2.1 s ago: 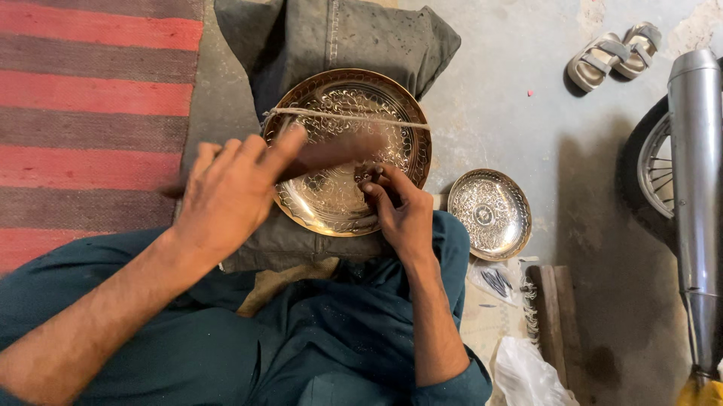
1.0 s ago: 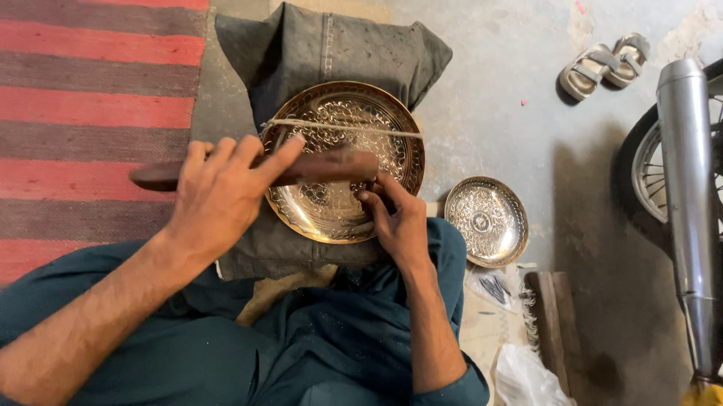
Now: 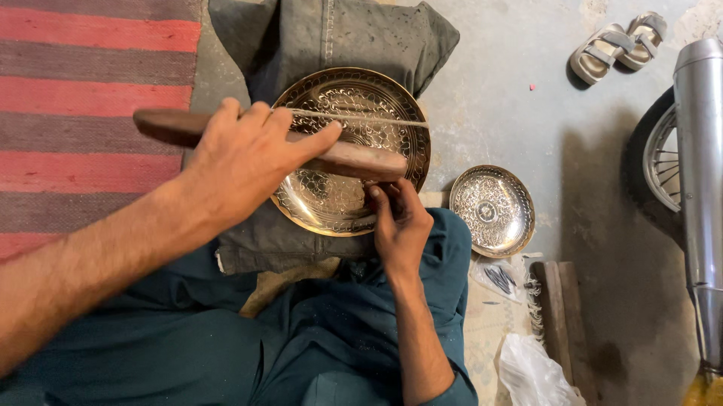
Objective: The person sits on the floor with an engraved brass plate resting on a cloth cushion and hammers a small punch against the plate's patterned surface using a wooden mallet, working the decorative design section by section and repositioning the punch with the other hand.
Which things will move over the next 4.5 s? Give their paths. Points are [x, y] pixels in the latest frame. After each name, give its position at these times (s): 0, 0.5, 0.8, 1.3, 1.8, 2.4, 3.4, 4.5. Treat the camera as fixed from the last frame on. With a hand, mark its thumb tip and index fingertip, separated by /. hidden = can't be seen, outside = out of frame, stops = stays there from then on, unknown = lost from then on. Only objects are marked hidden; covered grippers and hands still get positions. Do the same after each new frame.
dark wooden mallet stick: [269, 144] [254, 136] [283, 167] [270, 161] [262, 147] [276, 180] [258, 160] [288, 152]
left hand: [285, 150]/[337, 116] [283, 154]/[326, 114] [276, 193]/[313, 129] [263, 183]/[304, 123] [273, 150]/[324, 112] [266, 204]/[295, 141] [269, 164]/[306, 123] [264, 166]/[302, 125]

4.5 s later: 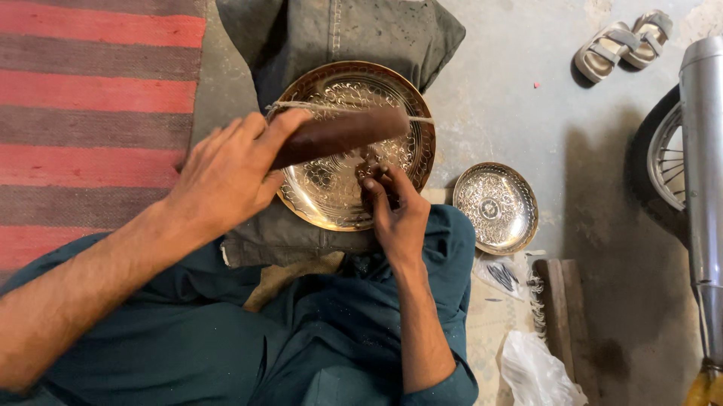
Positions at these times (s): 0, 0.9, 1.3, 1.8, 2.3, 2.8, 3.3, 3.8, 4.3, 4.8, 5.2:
dark wooden mallet stick: [294, 145] [264, 167] [257, 313] [262, 317] [262, 317] [262, 317] [267, 316] [275, 212] [287, 153] [298, 152] [279, 163]
small metal punch with red band: [375, 177] [398, 186] [435, 195] [434, 199] [429, 200] [428, 197] [391, 189] [389, 184] [390, 186] [389, 177] [388, 178]
left hand: [270, 160]/[308, 119] [249, 197]/[268, 137] [276, 329]/[257, 284] [284, 208]/[269, 190] [279, 181]/[272, 177] [276, 182]/[266, 165] [285, 335]/[258, 287] [276, 237]/[270, 188] [288, 161]/[334, 120] [284, 178]/[320, 114] [272, 179]/[310, 123]
right hand: [371, 181]/[377, 165] [400, 179]/[403, 166] [438, 192]/[442, 181] [440, 198]/[447, 191] [433, 198]/[439, 190] [429, 196]/[434, 186] [390, 186]/[393, 173] [386, 182]/[386, 169] [385, 183]/[388, 169] stops

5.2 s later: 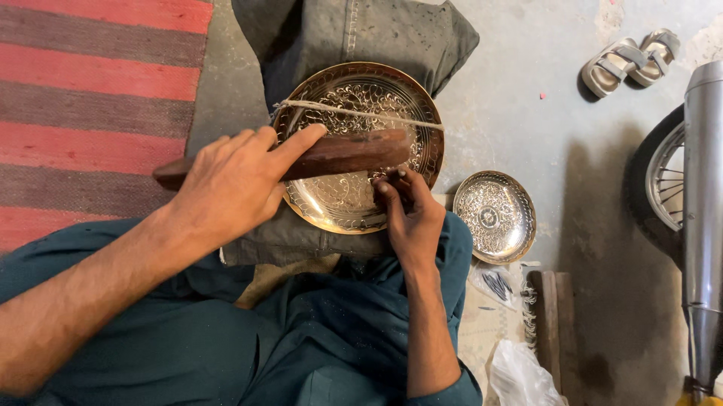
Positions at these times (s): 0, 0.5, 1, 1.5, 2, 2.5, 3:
dark wooden mallet stick: [285, 161] [280, 156] [311, 145] [283, 149] [311, 143] [279, 145] [262, 186]
small metal punch with red band: [391, 182] [391, 183] [392, 178] [390, 183] [391, 178] [391, 182] [457, 196]
left hand: [275, 175]/[317, 121] [285, 162]/[333, 118] [287, 152]/[329, 115] [286, 152]/[329, 116] [284, 153]/[328, 116] [284, 152]/[330, 111] [257, 223]/[256, 158]
right hand: [385, 184]/[393, 167] [384, 185]/[394, 167] [384, 183]/[393, 168] [387, 183]/[394, 170] [386, 183]/[394, 168] [385, 185]/[392, 167] [462, 187]/[467, 181]

